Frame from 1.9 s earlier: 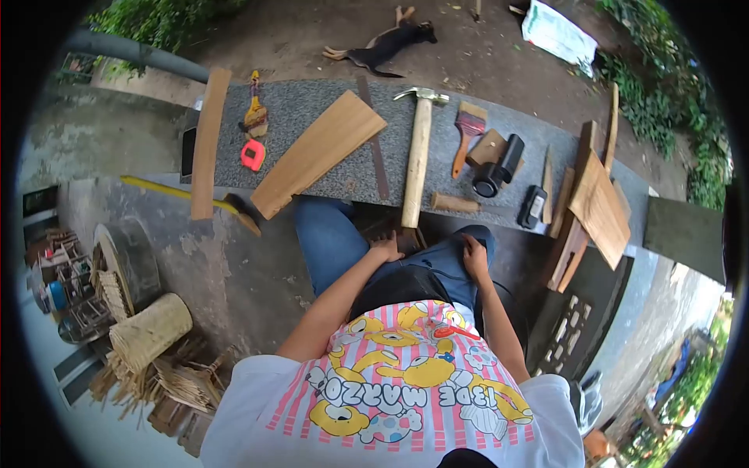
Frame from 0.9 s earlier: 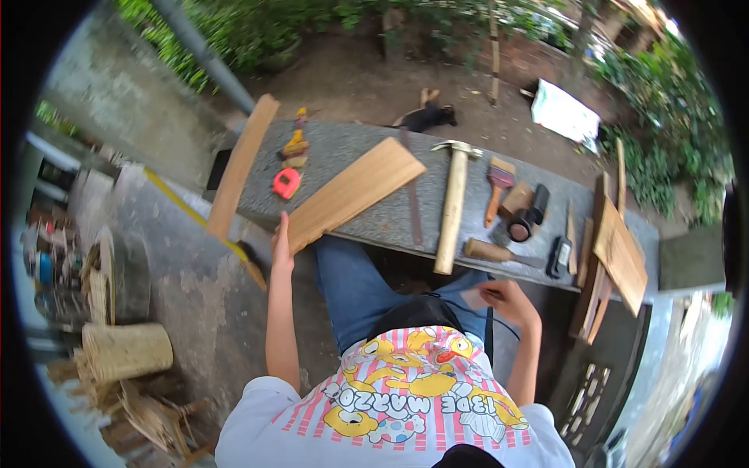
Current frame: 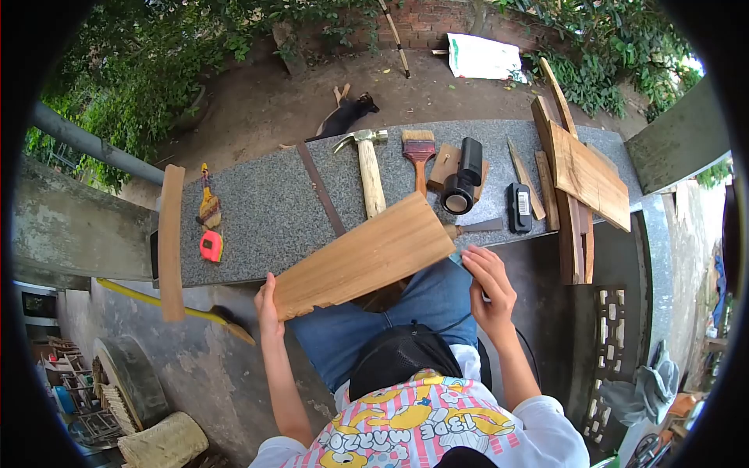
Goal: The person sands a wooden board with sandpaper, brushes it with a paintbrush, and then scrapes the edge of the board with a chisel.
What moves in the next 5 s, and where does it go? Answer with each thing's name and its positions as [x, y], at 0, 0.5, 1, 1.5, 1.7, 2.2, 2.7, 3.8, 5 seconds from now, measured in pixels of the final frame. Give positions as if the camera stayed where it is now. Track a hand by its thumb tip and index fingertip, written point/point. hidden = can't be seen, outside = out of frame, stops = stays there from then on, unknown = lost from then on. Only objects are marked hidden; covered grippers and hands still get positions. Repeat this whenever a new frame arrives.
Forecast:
wide wooden board with chipped edge: [364, 256] [360, 254] [361, 257] [361, 258] [361, 257] [362, 258] [363, 258] [355, 267] [354, 268]
blue sandpaper with white backing: [461, 257] hidden hidden hidden hidden hidden hidden [404, 255] [385, 240]
left hand: [267, 274]/[279, 280] [265, 275]/[277, 282] [266, 278]/[277, 285] [267, 279]/[279, 286] [267, 279]/[280, 285] [268, 279]/[280, 286] [269, 279]/[280, 286] [266, 288]/[278, 293] [267, 289]/[279, 296]
right hand: [482, 275]/[470, 255] [486, 196]/[461, 157] [483, 194]/[459, 163] [485, 195]/[459, 164] [485, 194]/[459, 164] [485, 194]/[459, 165] [485, 194]/[458, 155] [417, 278]/[377, 254] [399, 280]/[378, 250]

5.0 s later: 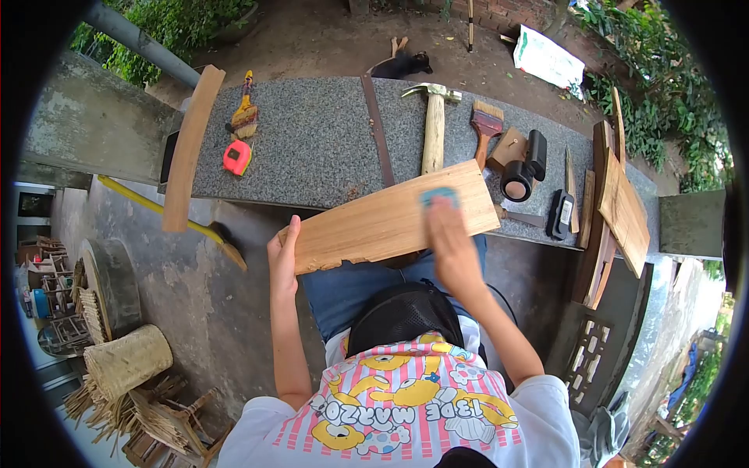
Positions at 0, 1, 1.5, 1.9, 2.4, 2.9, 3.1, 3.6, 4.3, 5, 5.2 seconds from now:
blue sandpaper with white backing: [440, 201] [461, 198] [468, 199] [411, 206] [437, 177] [468, 169] [429, 180] [443, 187] [419, 216] [444, 191] [429, 189]
right hand: [441, 246]/[432, 209] [460, 244]/[450, 211] [464, 243]/[455, 210] [430, 246]/[415, 215] [438, 225]/[422, 191] [457, 213]/[448, 176] [443, 223]/[429, 189] [451, 232]/[442, 197] [439, 266]/[418, 234] [448, 240]/[433, 206] [438, 237]/[425, 201]

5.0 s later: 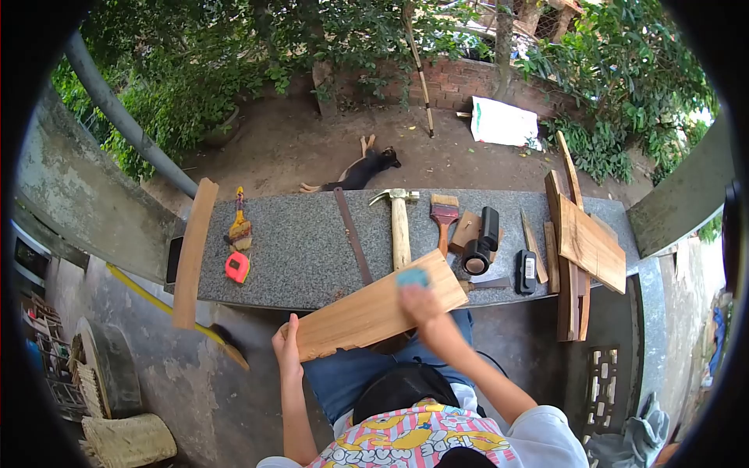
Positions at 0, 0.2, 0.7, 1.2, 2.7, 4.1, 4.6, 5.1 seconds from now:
wide wooden board with chipped edge: [378, 308] [381, 308] [381, 303] [377, 312] [370, 313] [369, 312] [357, 318] [360, 313]
blue sandpaper with white backing: [412, 281] [400, 281] [341, 304] [418, 263] [327, 312] [392, 305] [302, 343] [301, 345]
left hand: [291, 315]/[301, 328] [294, 316]/[303, 328] [292, 315]/[303, 327] [282, 317]/[296, 332] [276, 323]/[289, 337] [274, 325]/[288, 335] [253, 333]/[279, 330] [266, 325]/[289, 325]
right hand: [423, 320]/[404, 295] [415, 319]/[397, 292] [365, 335]/[339, 312] [421, 299]/[411, 267] [355, 343]/[327, 323] [423, 336]/[393, 319] [344, 365]/[310, 356] [342, 357]/[310, 353]

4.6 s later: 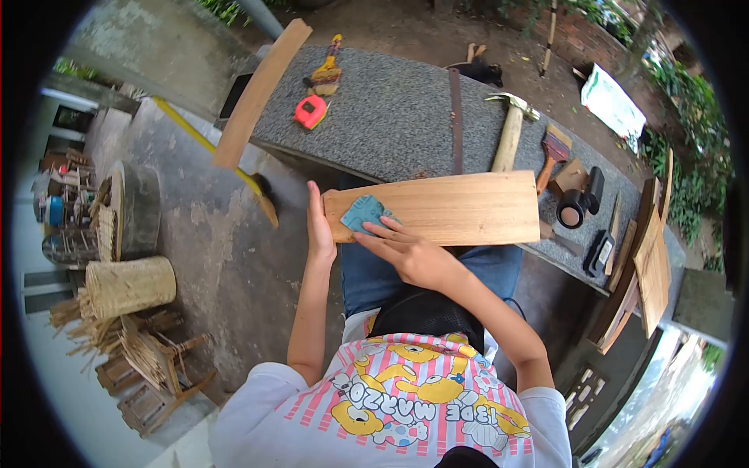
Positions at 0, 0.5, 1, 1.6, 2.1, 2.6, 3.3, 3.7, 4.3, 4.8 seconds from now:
wide wooden board with chipped edge: [433, 211] [440, 206] [439, 205] [437, 204] [438, 206] [438, 208] [438, 207] [440, 205] [444, 206] [448, 207]
blue sandpaper with white backing: [365, 215] [362, 217] [384, 208] [395, 187] [446, 169] [439, 171] [361, 220] [349, 207] [505, 170] [425, 181]
left hand: [306, 186]/[338, 192] [325, 182]/[352, 191] [318, 185]/[357, 189] [312, 191]/[356, 196] [310, 192]/[355, 200] [302, 196]/[354, 197] [302, 197]/[356, 196] [298, 202]/[350, 192] [304, 200]/[354, 200] [307, 198]/[353, 199]
right hand: [401, 258]/[369, 234] [402, 249]/[369, 231] [417, 243]/[383, 221] [429, 226]/[396, 196] [457, 216]/[437, 179] [451, 215]/[427, 181] [399, 251]/[366, 227] [382, 244]/[352, 218] [489, 210]/[487, 173] [443, 233]/[428, 198]

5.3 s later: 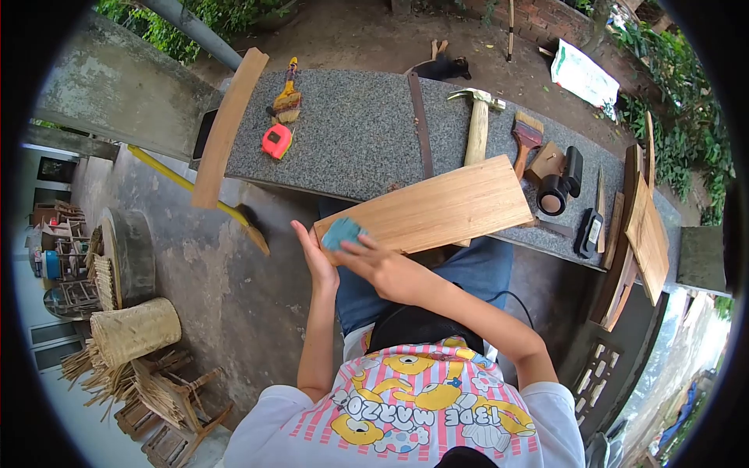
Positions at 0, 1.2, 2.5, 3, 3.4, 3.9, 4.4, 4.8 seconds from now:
blue sandpaper with white backing: [342, 235] [464, 197] [474, 201] [505, 197] [518, 184] [509, 173] [472, 166] [342, 208]
right hand: [380, 276]/[346, 247] [455, 246]/[451, 210] [459, 242]/[464, 209] [482, 233]/[487, 201] [484, 211]/[496, 182] [479, 190]/[489, 164] [457, 196]/[460, 168] [361, 249]/[342, 221]

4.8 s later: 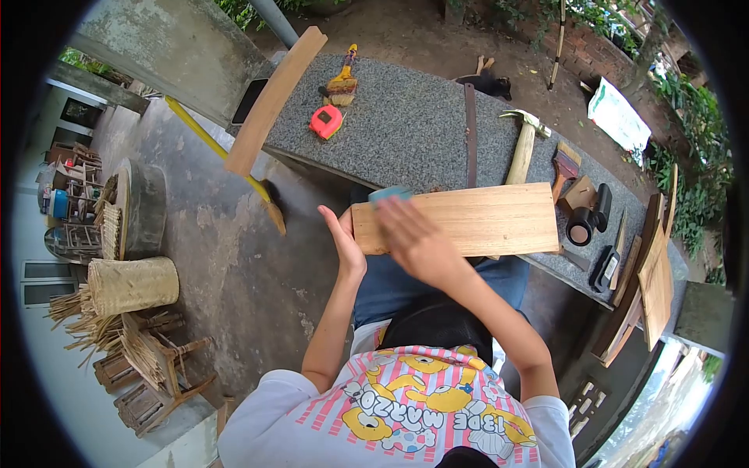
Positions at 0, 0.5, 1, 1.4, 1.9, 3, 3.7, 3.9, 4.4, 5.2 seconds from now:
wide wooden board with chipped edge: [456, 221] [458, 218] [456, 218] [456, 217] [456, 216] [461, 229] [417, 213] [409, 213] [411, 218] [398, 202]
blue sandpaper with white backing: [390, 199] [442, 187] [547, 204] [369, 225] [554, 229] [509, 239] [464, 257] [478, 276] [450, 230] [502, 213]
left hand: [315, 212]/[365, 211] [322, 207]/[371, 211] [316, 208]/[369, 206] [314, 209]/[367, 206] [340, 197]/[367, 208] [411, 335]/[410, 303] [404, 239]/[376, 187] [360, 227]/[369, 185] [331, 237]/[371, 189] [307, 228]/[343, 184]
right hand: [400, 242]/[389, 212] [435, 230]/[434, 199] [525, 225]/[534, 200] [382, 272]/[370, 240] [529, 252]/[542, 225] [511, 216]/[503, 198] [462, 245]/[464, 222] [489, 292]/[487, 252] [438, 278]/[438, 234] [478, 250]/[489, 210]

